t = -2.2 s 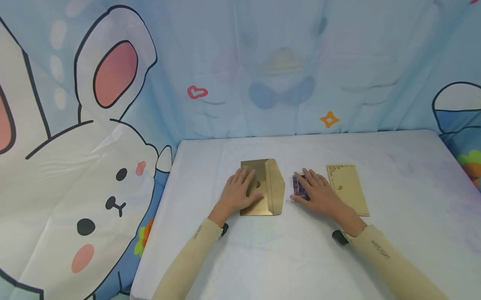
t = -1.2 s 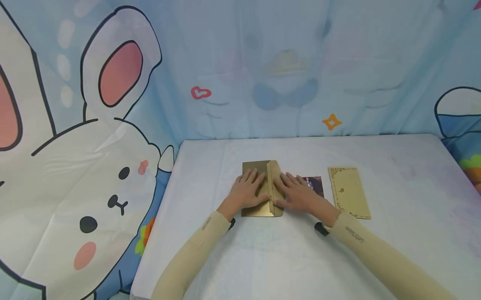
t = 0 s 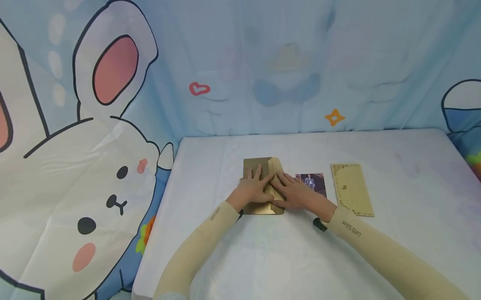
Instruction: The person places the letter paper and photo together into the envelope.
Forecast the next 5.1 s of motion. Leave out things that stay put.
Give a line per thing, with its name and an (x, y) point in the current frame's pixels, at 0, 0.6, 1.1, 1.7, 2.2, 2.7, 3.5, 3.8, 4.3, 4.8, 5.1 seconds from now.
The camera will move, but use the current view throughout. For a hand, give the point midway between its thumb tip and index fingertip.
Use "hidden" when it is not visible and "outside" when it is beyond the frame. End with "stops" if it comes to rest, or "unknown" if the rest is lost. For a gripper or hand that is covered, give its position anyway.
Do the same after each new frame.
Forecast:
left hand: (286, 182) (283, 182) (275, 187) stops
right hand: (284, 189) (284, 189) (284, 189) (284, 189) (284, 189) (284, 189) (286, 188) (290, 187) (302, 183) (310, 183) (315, 182)

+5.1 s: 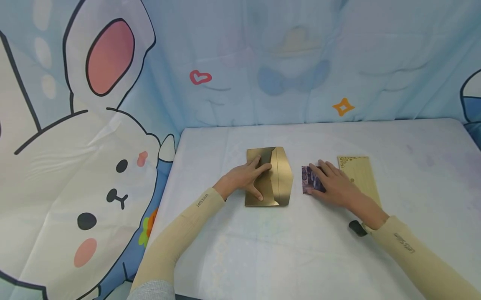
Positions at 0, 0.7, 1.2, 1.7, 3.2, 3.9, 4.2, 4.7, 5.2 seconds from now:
small purple-toned photo: (317, 180) (318, 181) (319, 180) (319, 181) (301, 177) (292, 178) (288, 178) (283, 178) (280, 178)
right hand: (321, 177) (333, 175) (334, 177) (337, 173) (322, 167) (313, 168) (308, 168) (302, 168) (296, 168)

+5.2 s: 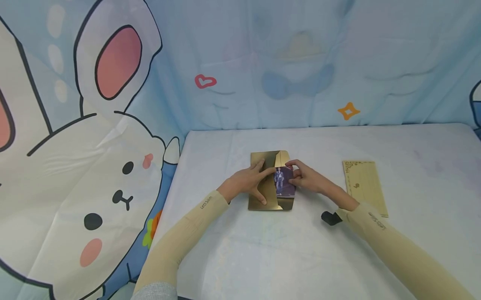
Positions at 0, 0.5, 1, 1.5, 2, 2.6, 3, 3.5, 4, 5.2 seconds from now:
right hand: (300, 172) (295, 173) (293, 173) (290, 173) (288, 173) (288, 173) (295, 173) (312, 173) (336, 175) (374, 174)

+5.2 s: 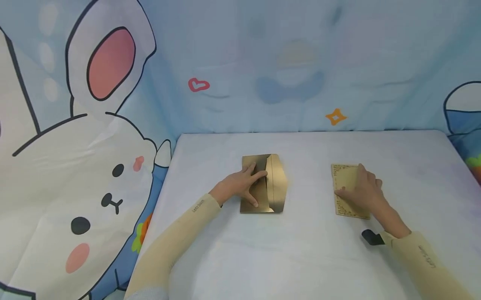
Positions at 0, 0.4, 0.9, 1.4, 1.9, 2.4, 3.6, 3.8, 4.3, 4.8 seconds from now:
tan letter paper with ornate border: (351, 191) (350, 191) (351, 191) (348, 191) (342, 187) (334, 185) (309, 181) (306, 181) (299, 181) (290, 182)
right hand: (360, 177) (371, 177) (371, 181) (373, 179) (366, 177) (358, 174) (332, 171) (328, 171) (321, 171) (313, 171)

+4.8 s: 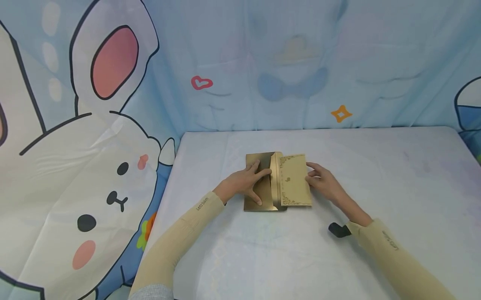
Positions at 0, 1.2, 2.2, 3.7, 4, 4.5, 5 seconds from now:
tan letter paper with ornate border: (295, 180) (284, 179) (279, 181) (273, 184) (272, 184) hidden hidden
right hand: (318, 169) (307, 169) (297, 172) (286, 173) stops

